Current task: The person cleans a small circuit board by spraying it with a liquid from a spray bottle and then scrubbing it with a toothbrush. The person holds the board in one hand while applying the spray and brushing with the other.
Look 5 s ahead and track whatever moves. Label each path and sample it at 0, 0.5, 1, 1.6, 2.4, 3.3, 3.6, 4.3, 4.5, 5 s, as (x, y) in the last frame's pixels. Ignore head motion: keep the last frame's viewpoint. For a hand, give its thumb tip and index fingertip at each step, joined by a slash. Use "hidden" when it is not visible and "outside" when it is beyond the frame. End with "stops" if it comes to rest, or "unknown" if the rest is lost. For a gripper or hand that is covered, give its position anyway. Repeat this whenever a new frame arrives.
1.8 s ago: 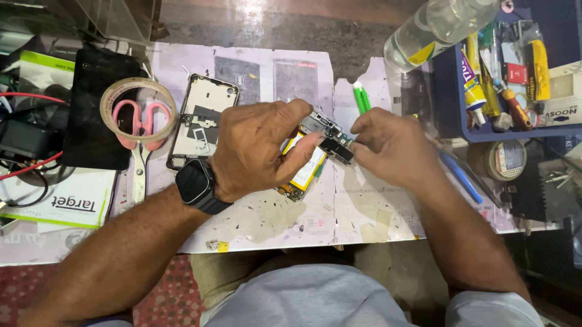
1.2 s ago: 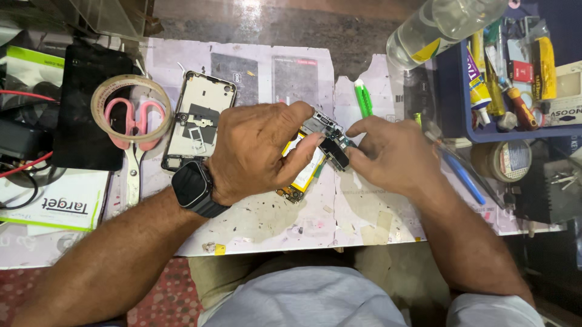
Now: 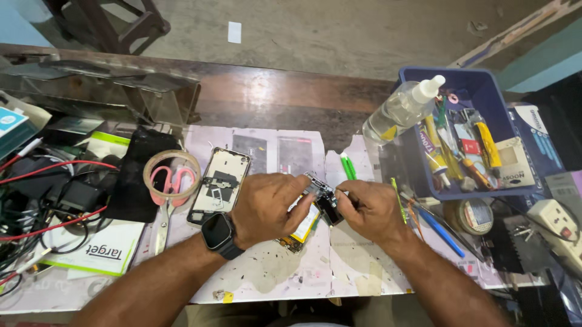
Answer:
small circuit board: (327, 206) (321, 211) (317, 225) (293, 288) (293, 288) (293, 288) (293, 288) (341, 225) (328, 225) (339, 244)
phone chassis with yellow-edged battery: (305, 218) (299, 223) (294, 233) (308, 233) (263, 267) (263, 267) (263, 267) (263, 267) (263, 267) (301, 261)
thin dark tweezers: (353, 199) (354, 196) (356, 192) (358, 191) hidden (346, 259) (348, 234) hidden hidden hidden
left hand: (312, 196)/(307, 181) (312, 199)/(307, 191) (311, 207)/(308, 199) (300, 202)/(298, 197) (279, 286)/(279, 272) (271, 279)/(268, 270) (272, 284)/(269, 276) (289, 294)/(272, 263) (303, 274)/(279, 229) (298, 266)/(273, 227)
right hand: (339, 193)/(341, 188) (339, 190)/(342, 186) (344, 185)/(345, 181) (343, 176)/(348, 173) (282, 127)/(284, 126) (333, 240)/(337, 239) (337, 225)/(339, 221) (341, 227)/(345, 187) (326, 225)/(333, 189) (337, 251)/(342, 210)

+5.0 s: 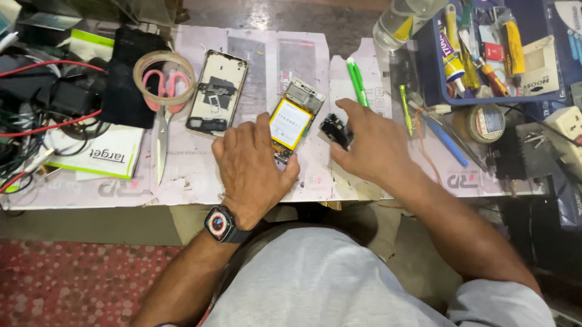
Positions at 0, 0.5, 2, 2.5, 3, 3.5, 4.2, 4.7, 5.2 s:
small circuit board: (336, 131) (331, 130) (331, 130) (331, 130) (331, 130) (331, 130) (331, 130) (345, 136) (348, 138)
phone chassis with yellow-edged battery: (292, 122) (303, 112) (298, 115) (298, 119) (295, 120) (295, 122) (295, 116) stops
green utility knife: (357, 84) (357, 84) (400, 110) (377, 130) (368, 138) stops
clear spray bottle: (402, 20) (402, 20) (402, 20) (402, 20) (402, 20) (425, 1) (375, 31) (378, 42) (381, 44)
left hand: (293, 158)/(265, 114) (296, 159)/(272, 118) (289, 157)/(275, 125) (289, 159)/(275, 128) (288, 159)/(273, 130) (288, 159)/(274, 130) (318, 160)/(312, 123) (346, 149)/(337, 117) (348, 151)/(346, 117)
right hand: (334, 145)/(341, 102) (405, 105)/(405, 93) (405, 102)/(380, 105) (391, 147)/(376, 120) (458, 93)/(461, 77) (394, 16)/outside (356, 44)/outside (363, 48)/(387, 11) (361, 51)/(390, 14)

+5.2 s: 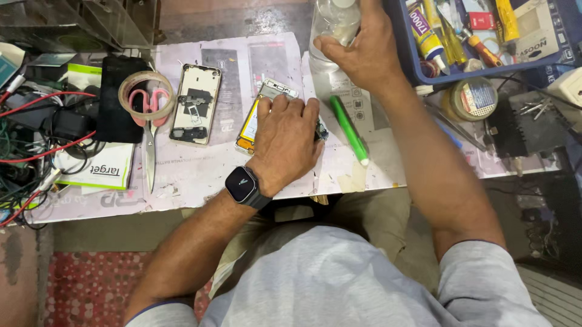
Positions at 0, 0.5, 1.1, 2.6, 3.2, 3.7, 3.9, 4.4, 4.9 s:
small circuit board: (320, 130) (288, 67) (271, 29) (272, 46) (268, 39) (267, 38) stops
clear spray bottle: (335, 32) (333, 22) (331, 15) (334, 15) (333, 22) (332, 21) (332, 19) (326, 31) (330, 25)
left hand: (322, 143)/(314, 109) (291, 84)/(279, 40) (242, 20)/(273, 23) (240, 42)/(286, 22) (237, 37)/(279, 16) (235, 35)/(277, 14) (237, 34)/(274, 15) (240, 35)/(272, 15) (245, 37)/(273, 13)
right hand: (323, 41)/(342, 0) (317, 43)/outside (313, 41)/outside (319, 40)/outside (329, 50)/outside (315, 57)/outside (315, 45)/outside (335, 58)/outside (314, 52)/outside

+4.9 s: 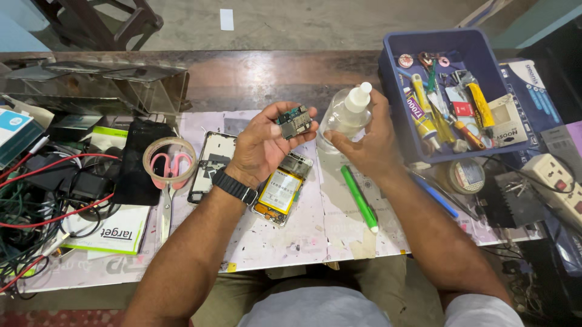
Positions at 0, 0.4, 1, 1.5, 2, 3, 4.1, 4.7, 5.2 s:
small circuit board: (294, 122) (293, 123) (291, 131) (292, 135) (294, 136) (296, 137) stops
left hand: (276, 126)/(298, 106) (272, 126)/(297, 108) (265, 131)/(300, 115) (265, 133)/(301, 121) (267, 135)/(306, 123) (271, 137)/(309, 124) stops
right hand: (330, 135)/(362, 89) (332, 136)/(360, 95) (332, 133)/(360, 93) (332, 135)/(359, 96) (333, 134)/(358, 93) (332, 134)/(358, 95) (332, 134)/(358, 100) stops

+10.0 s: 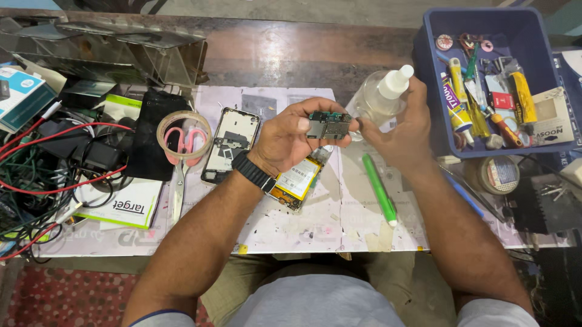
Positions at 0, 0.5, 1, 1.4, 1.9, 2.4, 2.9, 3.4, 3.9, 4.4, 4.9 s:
right hand: (360, 118)/(396, 78) (361, 119)/(396, 78) (365, 122)/(431, 65) (364, 123)/(429, 65) (365, 121)/(433, 63) (365, 121)/(433, 63) (364, 122)/(432, 64) stops

